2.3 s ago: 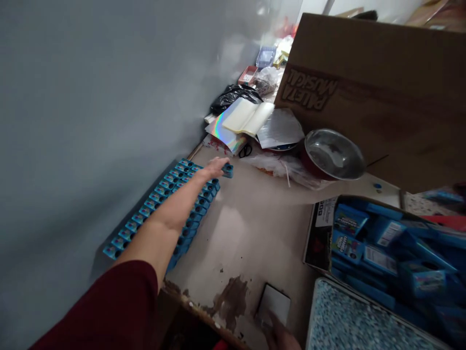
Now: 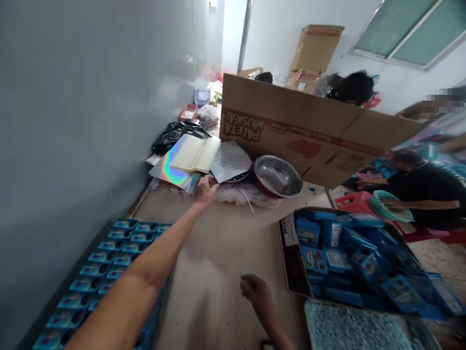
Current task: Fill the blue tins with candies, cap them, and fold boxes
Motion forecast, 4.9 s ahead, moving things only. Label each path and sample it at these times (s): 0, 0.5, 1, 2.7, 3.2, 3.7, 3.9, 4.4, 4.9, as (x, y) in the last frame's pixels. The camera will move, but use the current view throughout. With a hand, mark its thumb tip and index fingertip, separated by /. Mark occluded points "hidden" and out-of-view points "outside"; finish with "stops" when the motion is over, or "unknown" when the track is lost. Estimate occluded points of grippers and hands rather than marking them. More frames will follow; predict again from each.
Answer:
metal bowl of blue caps: (235, 174) (233, 170) (228, 169) (229, 283) stops
silver foil sheet: (230, 160) (232, 155) hidden (249, 175) stops
handful of blue and silver caps: hidden hidden hidden (214, 286) (215, 285) (215, 287) (216, 285) (216, 286) (196, 314)
left hand: (218, 186)/(215, 181) (219, 165)/(221, 169) unknown
right hand: (245, 280)/(243, 279) (242, 175)/(240, 176) (242, 185)/(243, 182) (224, 287)/(215, 277) (239, 291)/(237, 282) (238, 287)/(236, 284) (242, 286)/(242, 290) (238, 297)/(240, 284) (230, 305)/(235, 289)

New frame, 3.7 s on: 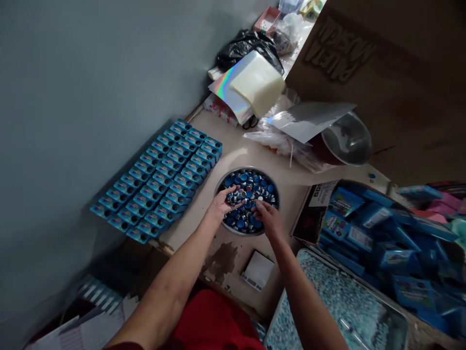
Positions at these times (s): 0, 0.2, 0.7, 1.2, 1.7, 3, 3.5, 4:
handful of blue and silver caps: (234, 198) (236, 197) (237, 196) (220, 202) (98, 225) (120, 224) (127, 225) (145, 224)
left hand: (235, 188)/(237, 188) (238, 189)/(240, 187) (235, 189)/(240, 186) (218, 195)/(221, 191) (95, 219)/(99, 213) (118, 214)/(124, 211) (123, 214)/(134, 212) (140, 207)/(149, 207)
right hand: (255, 204)/(253, 204) (258, 205)/(255, 210) (252, 210)/(255, 206) (246, 209)/(251, 205) (147, 238)/(147, 239) (159, 231)/(159, 231) (142, 222)/(148, 221) (130, 216)/(130, 216)

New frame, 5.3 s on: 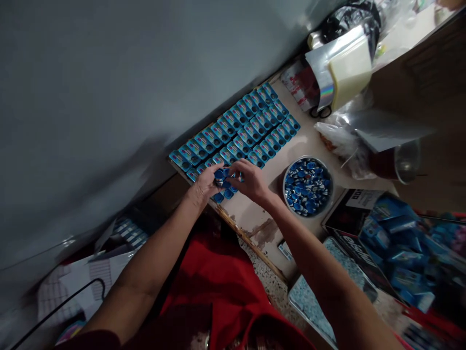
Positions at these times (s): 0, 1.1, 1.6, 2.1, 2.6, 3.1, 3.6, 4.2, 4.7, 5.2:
handful of blue and silver caps: hidden (225, 167) (227, 168) (232, 172) (229, 167) (236, 172) (231, 168) (230, 174) (235, 173) (235, 177)
right hand: (228, 177)/(231, 177) (246, 183)/(246, 180) (246, 176)/(247, 174) (243, 172)/(239, 174) (253, 160)/(253, 162) (247, 159)/(245, 159) (254, 175)/(252, 174) (249, 171)/(249, 163) (261, 169)/(258, 168) (256, 170)/(257, 165)

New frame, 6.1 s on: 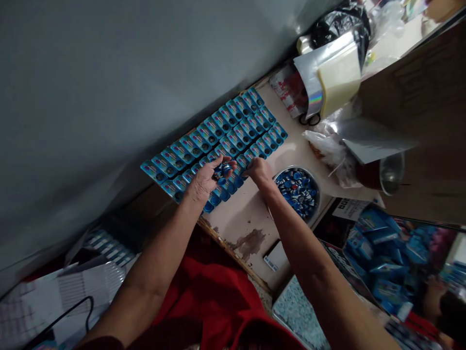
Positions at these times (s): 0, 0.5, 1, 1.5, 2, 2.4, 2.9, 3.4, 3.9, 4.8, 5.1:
handful of blue and silver caps: (223, 170) (231, 176) (236, 178) (244, 172) (239, 165) (239, 162) (252, 161) (251, 159) (250, 162) (255, 149) (256, 153)
left hand: (223, 155)/(228, 159) (227, 160)/(232, 162) (243, 166)/(240, 172) (252, 179)/(251, 177) (248, 154)/(249, 163) (244, 149)/(250, 152) (257, 148)/(260, 153) (256, 156)/(259, 150) (258, 153)/(257, 150) (263, 139)/(258, 140) (267, 147)/(260, 146)
right hand: (245, 174)/(246, 170) (239, 188)/(232, 189) (249, 166)/(250, 161) (245, 170)/(235, 169) (258, 162)/(258, 161) (258, 154)/(258, 153) (268, 155)/(265, 153) (260, 151)/(263, 148) (262, 156)/(259, 154) (266, 152)/(270, 142) (267, 152)/(264, 145)

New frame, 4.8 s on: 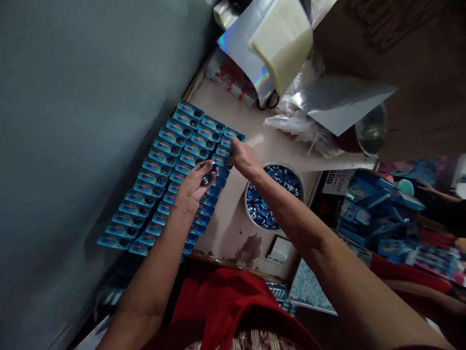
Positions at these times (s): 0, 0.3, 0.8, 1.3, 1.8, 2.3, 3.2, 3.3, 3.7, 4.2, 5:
handful of blue and silver caps: (208, 177) (210, 183) (214, 173) (218, 177) (212, 164) (210, 167) (212, 159) (212, 162) (209, 160) (200, 154) (191, 159)
left hand: (213, 163)/(209, 165) (219, 171)/(213, 171) (217, 161)/(220, 158) (223, 170)/(226, 162) (209, 146)/(221, 148) (213, 159)/(220, 154) (204, 140)/(222, 144) (203, 141)/(221, 145) (204, 141)/(218, 144) (198, 148)/(205, 136) (189, 149)/(193, 138)
right hand: (229, 164)/(228, 153) (222, 175)/(217, 169) (234, 157)/(235, 153) (224, 172)/(221, 170) (239, 146)/(238, 143) (223, 157)/(218, 153) (240, 139)/(242, 132) (236, 137)/(235, 132) (221, 147)/(217, 146) (221, 127)/(221, 123) (218, 138)/(217, 136)

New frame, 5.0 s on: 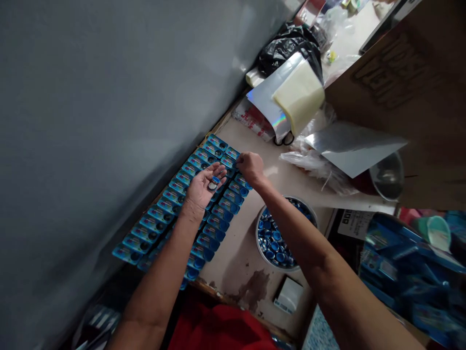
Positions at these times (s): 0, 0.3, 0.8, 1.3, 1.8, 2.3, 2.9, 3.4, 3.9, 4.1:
handful of blue and silver caps: (213, 183) (212, 183) (211, 197) (202, 192) hidden hidden hidden hidden hidden hidden
handful of blue and silver caps: hidden hidden hidden hidden hidden hidden hidden (283, 223) (285, 237) (269, 241)
left hand: (214, 174)/(218, 164) (203, 164)/(216, 163) (206, 175)/(219, 177) (187, 166)/(206, 168) (186, 178)/(211, 178) (205, 205)/(207, 203) (290, 213)/(291, 208) (283, 211)/(284, 214) (283, 224)/(289, 229) (269, 230)/(273, 233)
right hand: (239, 165)/(238, 163) (238, 164)/(240, 155) (226, 184)/(223, 182) (232, 168)/(233, 160) (214, 199)/(210, 198) (220, 168)/(220, 169) (288, 210)/(286, 202) (287, 230)/(280, 220) (327, 237)/(317, 232) (296, 223)/(288, 219)

